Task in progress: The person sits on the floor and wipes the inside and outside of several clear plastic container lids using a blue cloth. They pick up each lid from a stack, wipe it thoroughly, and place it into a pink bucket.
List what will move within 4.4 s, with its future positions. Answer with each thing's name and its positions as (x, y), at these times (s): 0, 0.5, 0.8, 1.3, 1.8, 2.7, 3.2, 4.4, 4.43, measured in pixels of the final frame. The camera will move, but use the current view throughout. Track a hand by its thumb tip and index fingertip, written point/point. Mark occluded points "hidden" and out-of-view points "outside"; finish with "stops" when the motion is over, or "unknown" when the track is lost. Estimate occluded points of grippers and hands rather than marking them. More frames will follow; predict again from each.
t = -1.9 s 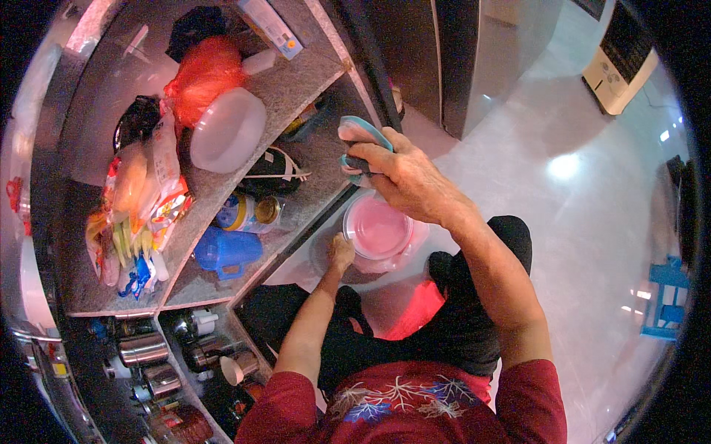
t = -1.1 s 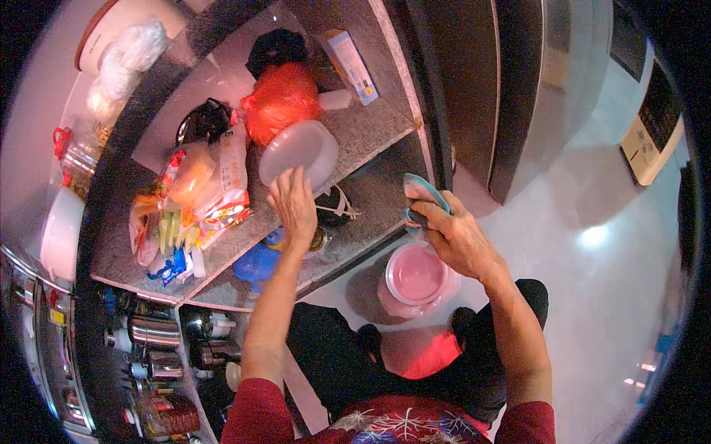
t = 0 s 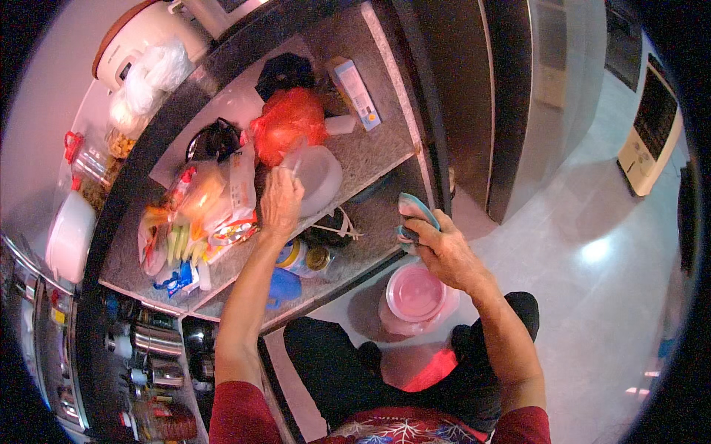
blue patterned cloth: (414, 215) (370, 221) (420, 178) (346, 235) (419, 191) (418, 208) (378, 236) (428, 216) (428, 216)
clear round plastic lid: (298, 175) (387, 210) (389, 237) (395, 229) (379, 238) (362, 227) (375, 227) (388, 249) (389, 248)
left hand: (296, 180)/(289, 178) (379, 247)/(368, 223) (387, 257)/(378, 222) (377, 269)/(366, 240) (363, 260)/(355, 223) (332, 243)/(325, 216) (342, 237)/(338, 215) (358, 257)/(360, 229) (360, 255)/(359, 227)
right hand: (423, 244)/(410, 220) (373, 256)/(360, 232) (407, 204)/(410, 184) (350, 270)/(341, 249) (406, 200)/(412, 184) (409, 221)/(412, 198) (385, 254)/(376, 226) (422, 220)/(420, 209) (425, 220)/(423, 209)

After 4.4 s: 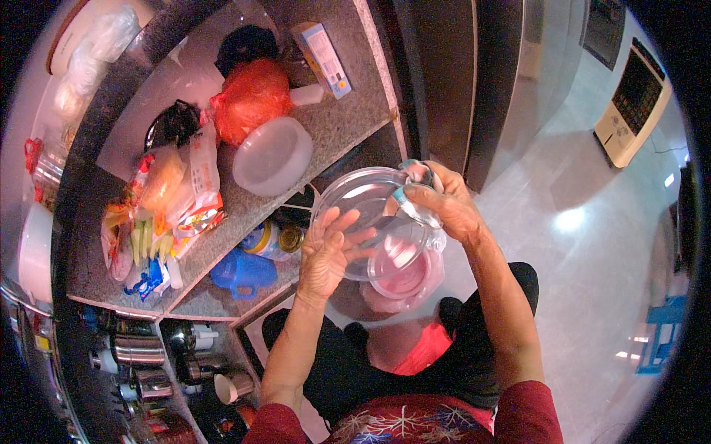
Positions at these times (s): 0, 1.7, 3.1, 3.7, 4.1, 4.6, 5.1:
blue patterned cloth: (411, 185) (337, 214) (373, 200) (364, 192) (341, 249) (386, 180) (389, 192)
clear round plastic lid: (371, 224) (382, 229) (362, 222) (381, 232) (375, 231) (378, 238) (378, 250)
left hand: (337, 234)/(332, 203) (311, 231)/(349, 210) (319, 226)/(312, 198) (317, 229)/(338, 206) (295, 225)/(340, 200) (356, 236)/(340, 199) (350, 247)/(351, 222)
right hand: (408, 189)/(404, 177) (348, 243)/(339, 215) (370, 233)/(362, 214) (359, 219)/(354, 198) (349, 275)/(331, 261) (383, 192)/(381, 173) (386, 209)/(380, 194)

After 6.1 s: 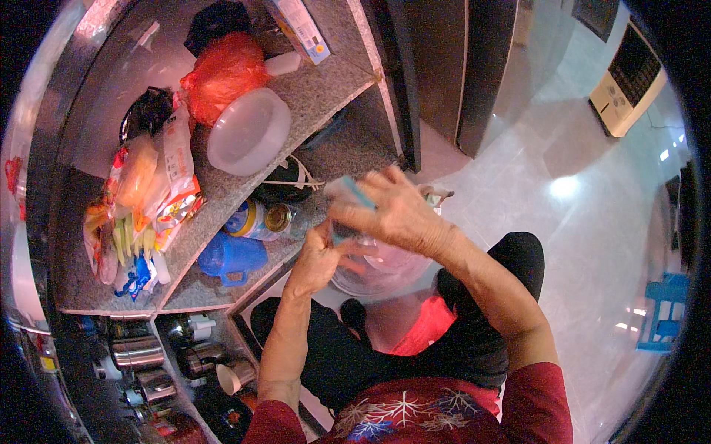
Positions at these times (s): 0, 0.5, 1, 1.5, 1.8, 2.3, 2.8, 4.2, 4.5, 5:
blue patterned cloth: (348, 203) (391, 181) (377, 173) (357, 163) (337, 216) (388, 152) (345, 198) (417, 151) (401, 151) (401, 155)
clear round plastic lid: (375, 244) (355, 197) (347, 193) (377, 197) (368, 195) (366, 192) (378, 196) (397, 242) (388, 240) (395, 241)
left hand: (352, 229)/(355, 209) (327, 202)/(326, 184) (324, 196)/(311, 173) (321, 200)/(328, 179) (306, 198)/(318, 176) (326, 199)/(312, 172) (322, 201)/(322, 178) (357, 245)/(355, 244) (350, 249)/(345, 239) (366, 244)/(344, 231)
right hand: (355, 226)/(340, 207) (392, 179)/(398, 168) (381, 196)/(379, 161) (359, 197)/(354, 153) (350, 246)/(330, 221) (400, 185)/(393, 151) (357, 234)/(338, 196) (428, 178)/(416, 152) (412, 179)/(399, 152) (414, 182)/(402, 155)

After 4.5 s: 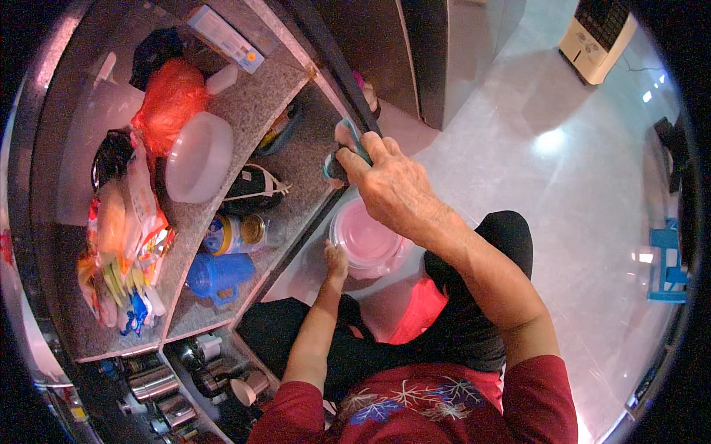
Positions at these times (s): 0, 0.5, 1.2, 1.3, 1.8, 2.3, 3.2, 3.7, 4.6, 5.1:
blue patterned cloth: (344, 150) (346, 153) (346, 145) (346, 145) (341, 147) (313, 136) (308, 122) (264, 169) (266, 169) (308, 127)
clear round plastic lid: (199, 157) (199, 157) (199, 157) (202, 154) (190, 163) (180, 184) (301, 207) (315, 204) (324, 212) (299, 202)
left hand: (336, 245)/(330, 235) (348, 239)/(324, 229) (211, 174)/(213, 167) (209, 172)/(211, 166) (209, 170)/(206, 161) (204, 209)/(195, 212) (298, 237)/(277, 194) (309, 247)/(279, 194) (309, 251)/(276, 191) (287, 232)/(254, 183)
right hand: (362, 177)/(342, 151) (366, 179)/(347, 153) (363, 169)/(345, 148) (363, 169)/(344, 148) (353, 174)/(336, 148) (335, 156)/(323, 122) (305, 146)/(305, 118) (280, 191)/(265, 166) (280, 190)/(276, 168) (305, 144)/(312, 118)

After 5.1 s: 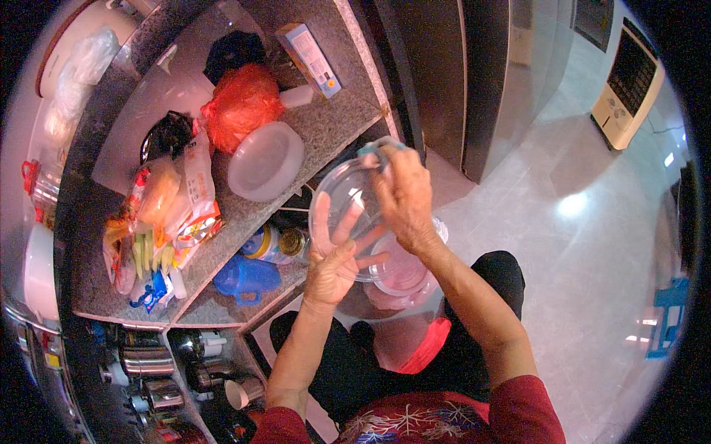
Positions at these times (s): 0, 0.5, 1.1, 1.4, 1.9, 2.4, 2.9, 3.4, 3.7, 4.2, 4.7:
blue patterned cloth: (379, 158) (323, 208) (312, 238) (337, 207) (380, 153) (332, 218) (403, 175) (330, 248) (336, 232) (352, 180) (395, 178)
clear round plastic lid: (359, 220) (362, 210) (357, 211) (342, 201) (356, 219) (350, 207) (360, 212) (361, 231) (371, 224) (374, 231) (384, 246)
left hand: (346, 242)/(318, 196) (311, 228)/(323, 199) (289, 228)/(317, 196) (296, 226)/(296, 198) (326, 231)/(328, 201) (304, 221)/(309, 199) (323, 224)/(319, 204) (305, 223)/(329, 202) (316, 224)/(334, 202) (324, 224)/(340, 207) (335, 231)/(358, 215)
right hand: (374, 171)/(382, 151) (340, 231)/(331, 200) (329, 261)/(316, 237) (353, 223)/(349, 194) (378, 173)/(382, 151) (354, 236)/(345, 213) (401, 166)/(392, 157) (353, 271)/(343, 248) (346, 237)/(343, 220) (359, 221)/(354, 186) (386, 195)/(403, 165)

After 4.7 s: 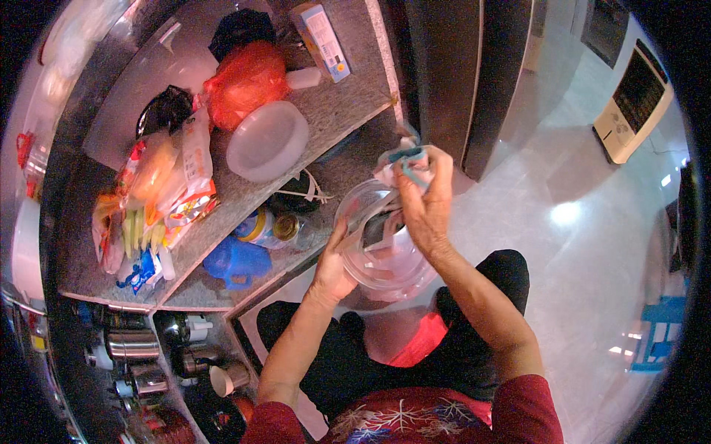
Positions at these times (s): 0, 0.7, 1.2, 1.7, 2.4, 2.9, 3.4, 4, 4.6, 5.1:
blue patterned cloth: (403, 166) (364, 244) (335, 201) (392, 190) (325, 215) (364, 253) (368, 181) (372, 198) (353, 195) (388, 243)
clear round plastic lid: (386, 235) (369, 231) (384, 235) (362, 217) (372, 223) (362, 211) (383, 220) (354, 212) (377, 227) (343, 204)
left hand: (336, 217)/(360, 203) (316, 215)/(344, 200) (325, 220)/(350, 204) (340, 221)/(323, 188) (318, 217)/(330, 198) (327, 217)/(317, 187) (315, 217)/(345, 193) (304, 213)/(311, 186) (340, 224)/(334, 195) (311, 211)/(296, 184)
right hand: (393, 184)/(412, 154) (372, 265)/(354, 234) (347, 237)/(333, 208) (397, 208)/(402, 180) (342, 245)/(329, 217) (374, 261)/(372, 244) (360, 211)/(359, 169) (376, 217)/(374, 187) (362, 207)/(353, 172) (395, 246)/(390, 227)

